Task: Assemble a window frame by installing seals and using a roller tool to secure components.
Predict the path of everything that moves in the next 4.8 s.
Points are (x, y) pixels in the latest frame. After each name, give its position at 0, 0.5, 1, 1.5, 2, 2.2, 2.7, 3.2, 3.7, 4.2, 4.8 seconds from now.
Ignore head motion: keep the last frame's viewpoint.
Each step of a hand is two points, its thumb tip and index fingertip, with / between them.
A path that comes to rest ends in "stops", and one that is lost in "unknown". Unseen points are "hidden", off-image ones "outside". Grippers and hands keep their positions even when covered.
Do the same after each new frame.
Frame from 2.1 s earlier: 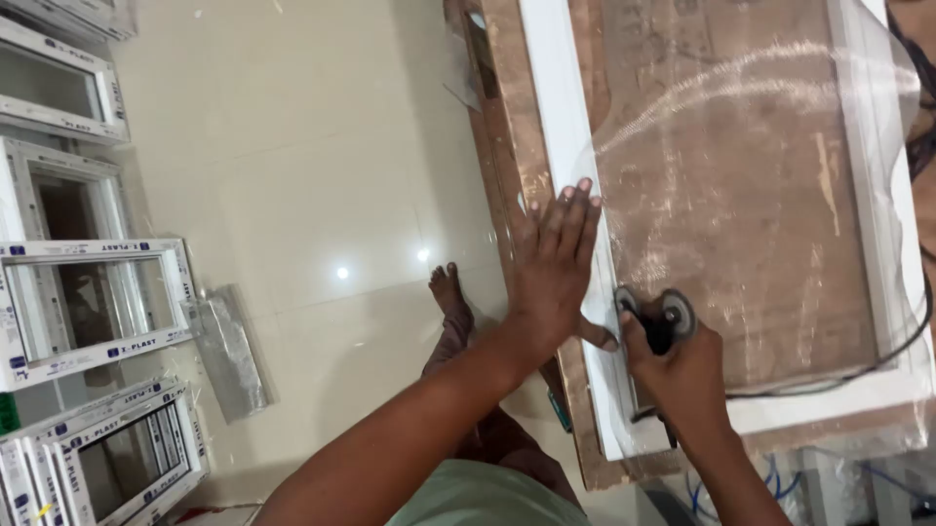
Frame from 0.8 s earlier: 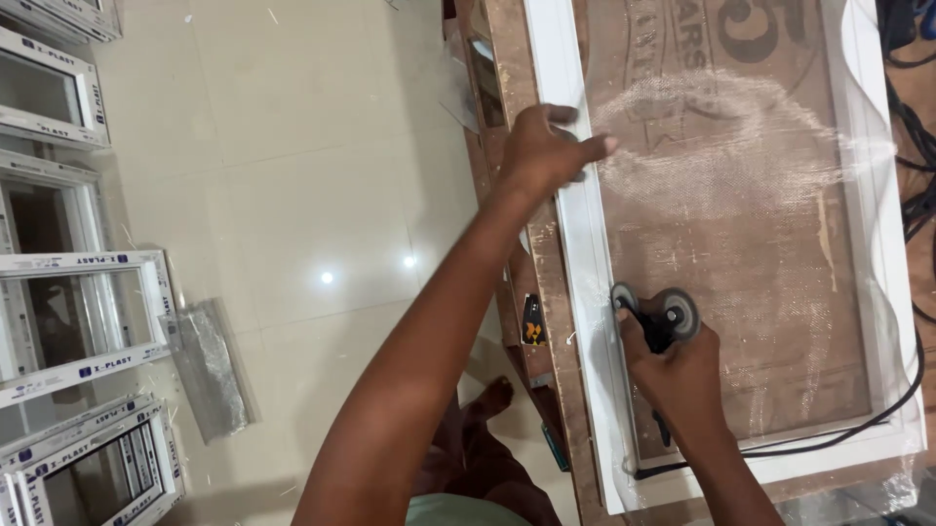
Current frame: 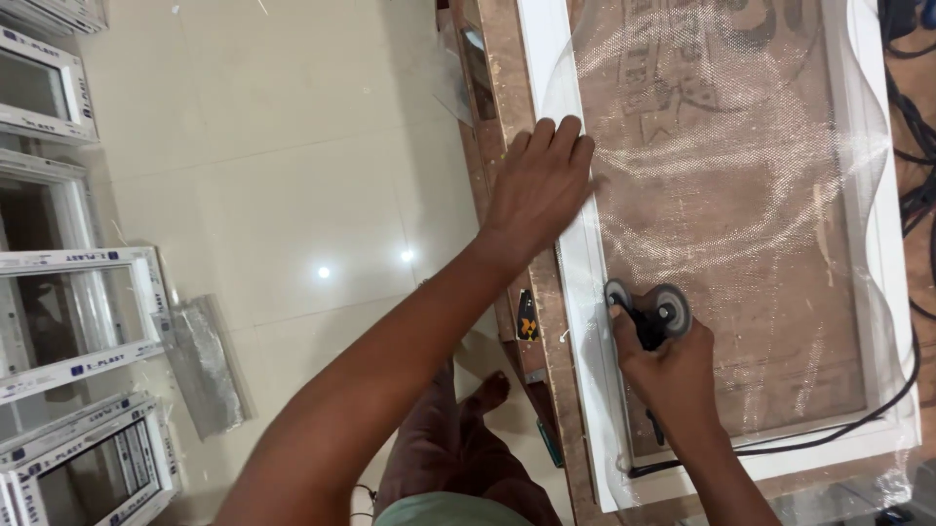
black two-wheel spline roller: (649, 330) (647, 332) (642, 319) (646, 379) (640, 330) (634, 269) (636, 278) (640, 261) (650, 319) (661, 479) (649, 479)
left hand: (597, 186)/(580, 155) (600, 239)/(595, 169) (583, 300)/(585, 161) (579, 306)/(574, 157) (583, 307)/(575, 155) (585, 311)/(574, 153) (588, 306)/(574, 147) (588, 294)/(571, 136) (602, 294)/(579, 137) (606, 314)/(579, 150) (590, 332)/(570, 173)
right hand: (617, 310)/(619, 308) (614, 315)/(618, 306) (606, 303)/(616, 302) (609, 360)/(624, 365) (605, 312)/(619, 318) (603, 266)/(619, 277) (602, 260)/(623, 264) (605, 248)/(621, 260) (620, 306)/(630, 314) (632, 455)/(644, 461) (620, 463)/(637, 466)

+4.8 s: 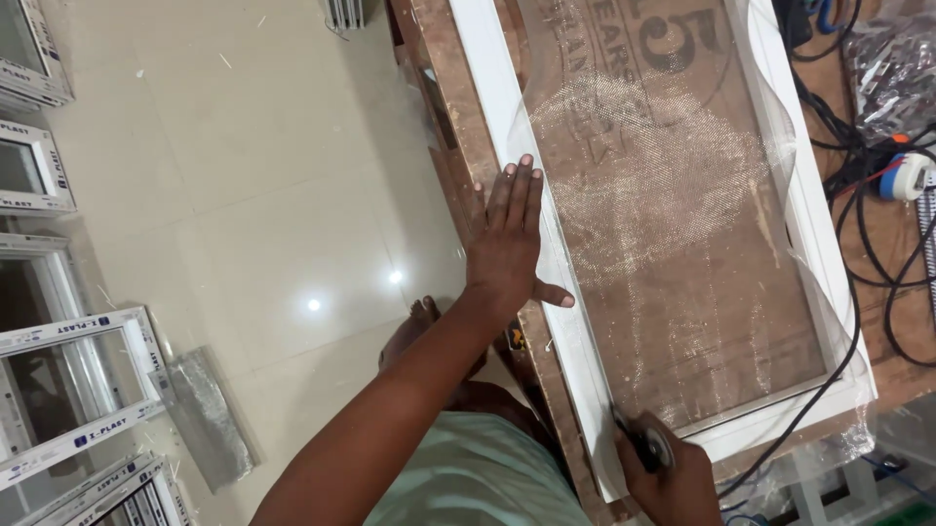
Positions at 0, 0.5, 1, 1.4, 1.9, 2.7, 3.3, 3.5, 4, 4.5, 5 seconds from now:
black two-wheel spline roller: (645, 447) (608, 302) (591, 260) (589, 246) (592, 256) (598, 257) (587, 259) (585, 229) (592, 273) (595, 321) (571, 211)
sheet of wire screen mesh: (665, 183) (665, 183) (665, 183) (668, 152) (668, 161) (655, 155) stops
left hand: (569, 317)/(530, 174) (563, 301)/(532, 161) (535, 259)/(524, 157) (528, 182)/(523, 140) (568, 82)/(538, 52) (485, 106)/(504, 86) (531, 224)/(520, 95) (531, 225)/(522, 94) (527, 233)/(510, 89) stops
right hand: (616, 436)/(632, 437) (573, 271)/(589, 279) (553, 213)/(560, 206) (551, 207)/(559, 201) (550, 209)/(553, 210) (548, 212)/(555, 218) (544, 217)/(552, 227) (538, 182)/(549, 190) (543, 223)/(549, 232) (557, 277)/(565, 282) (532, 167)/(548, 177)

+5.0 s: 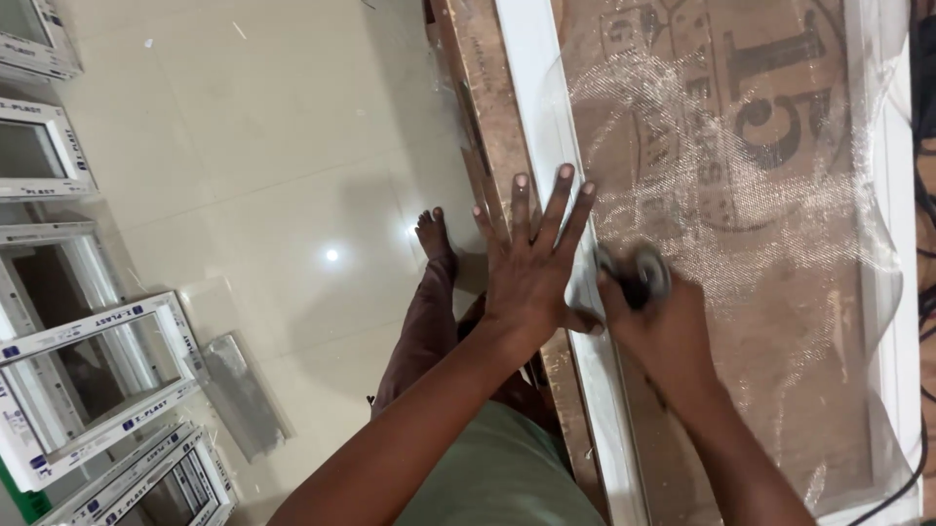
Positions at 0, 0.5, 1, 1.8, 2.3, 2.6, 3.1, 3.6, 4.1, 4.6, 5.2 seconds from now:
black two-wheel spline roller: (633, 288) (655, 439) outside outside (895, 497) outside outside stops
black rubber seal cord: (895, 494) (895, 494) (895, 494) (895, 494) (895, 494) (895, 494) (895, 494) (895, 494) outside outside outside
left hand: (593, 340)/(585, 187) (596, 334)/(585, 181) (602, 326)/(590, 176) (601, 334)/(588, 178) (608, 326)/(586, 177) (609, 313)/(589, 166) (604, 303)/(575, 152) (573, 287)/(579, 132) (568, 295)/(576, 285) (648, 525)/(653, 500) outside
right hand: (605, 279)/(622, 287) (632, 434)/(643, 425) outside outside (870, 488)/(903, 494) outside outside outside outside outside outside

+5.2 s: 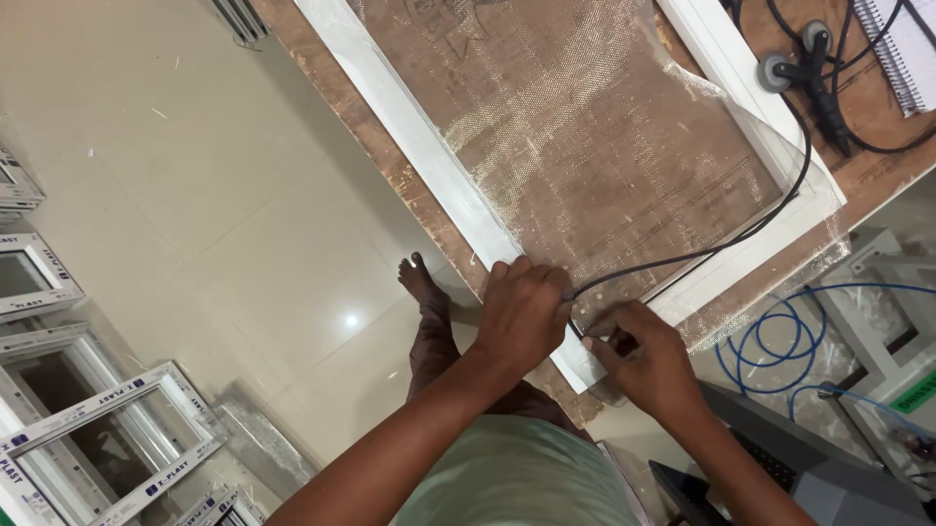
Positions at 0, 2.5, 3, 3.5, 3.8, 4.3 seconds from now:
green-handled pliers: hidden outside outside outside (892, 134) (670, 379)
black rubber seal cord: (717, 248) hidden (861, 89) (777, 262) (734, 218) (725, 220)
right hand: (587, 344)/(595, 327) outside outside outside (830, 189)/(844, 188) (677, 416)/(681, 380)

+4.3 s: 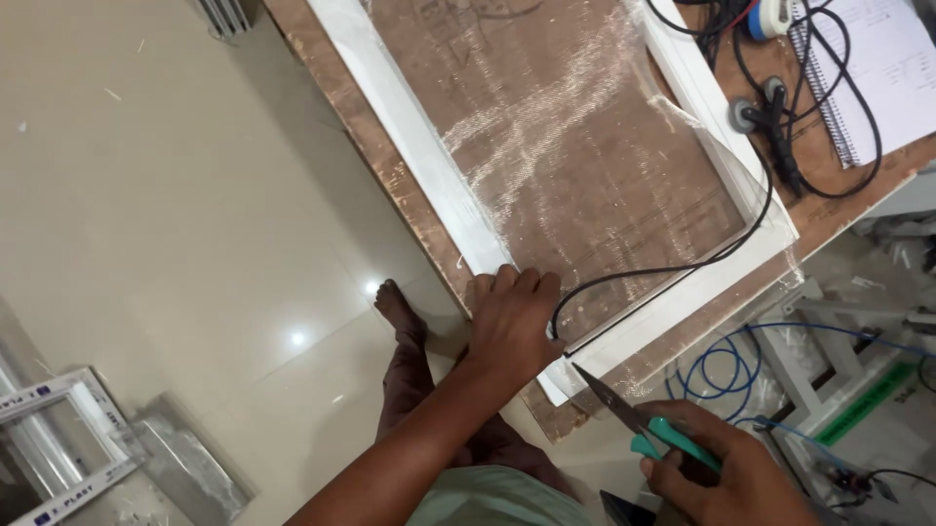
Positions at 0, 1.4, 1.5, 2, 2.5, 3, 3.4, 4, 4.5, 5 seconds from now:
green-handled pliers: (643, 424) (643, 408) (649, 407) (643, 396) (635, 392) (646, 413) (647, 417) (645, 401) (621, 401) (650, 421)
black rubber seal cord: (695, 266) (704, 275) (703, 274) (702, 274) (704, 281) (707, 269) stops
left hand: (553, 346)/(553, 295) (563, 350)/(561, 295) (563, 351)/(562, 295) (564, 353)/(560, 299) (562, 348)/(564, 319) (561, 340)/(556, 328) (562, 342)/(556, 329) (565, 345)/(560, 326) stops
right hand: (646, 461)/(650, 423) (650, 435)/(655, 401) (652, 440)/(661, 406) (648, 427)/(642, 395) (635, 422)/(630, 390) (648, 447)/(653, 411) (647, 450)/(653, 413) (641, 425)/(645, 399) (643, 446)/(617, 385) (649, 446)/(659, 417)

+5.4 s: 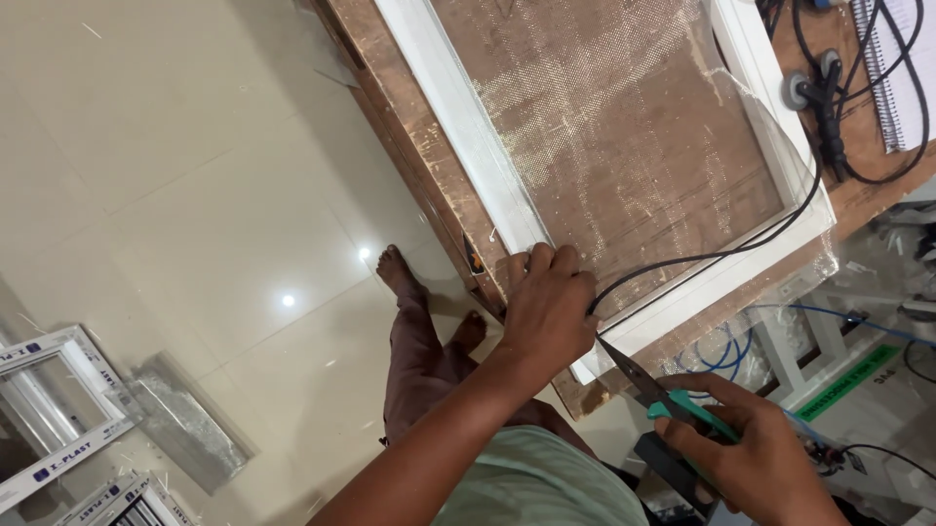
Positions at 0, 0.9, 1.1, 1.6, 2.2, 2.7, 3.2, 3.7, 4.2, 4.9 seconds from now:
black two-wheel spline roller: (822, 105) (822, 105) (822, 105) (822, 105) (822, 105) (822, 105) (822, 105) (852, 65) (800, 255) (757, 383)
green-handled pliers: (665, 400) (656, 404) (663, 408) (665, 394) (663, 363) (743, 372) (934, 125) stops
black rubber seal cord: (736, 251) (739, 255) (740, 254) (736, 250) (745, 251) (751, 239) (754, 227) (766, 213) (767, 212) (772, 219)
left hand: (591, 324)/(585, 300) (595, 324)/(586, 301) (592, 321)/(585, 300) (592, 321)/(583, 299) (589, 317)/(584, 301) (594, 313)/(588, 298) (595, 304)/(591, 290) (603, 296)/(597, 275) (595, 287)/(596, 268) (594, 287)/(584, 275)
right hand: (662, 425)/(670, 392) (655, 438)/(652, 386) (662, 443)/(667, 401) (658, 417)/(665, 387) (659, 389)/(655, 360) (729, 407)/(734, 364) (877, 154)/(918, 120) (836, 94)/(861, 62) (780, 279)/(793, 268) (734, 395)/(769, 377)

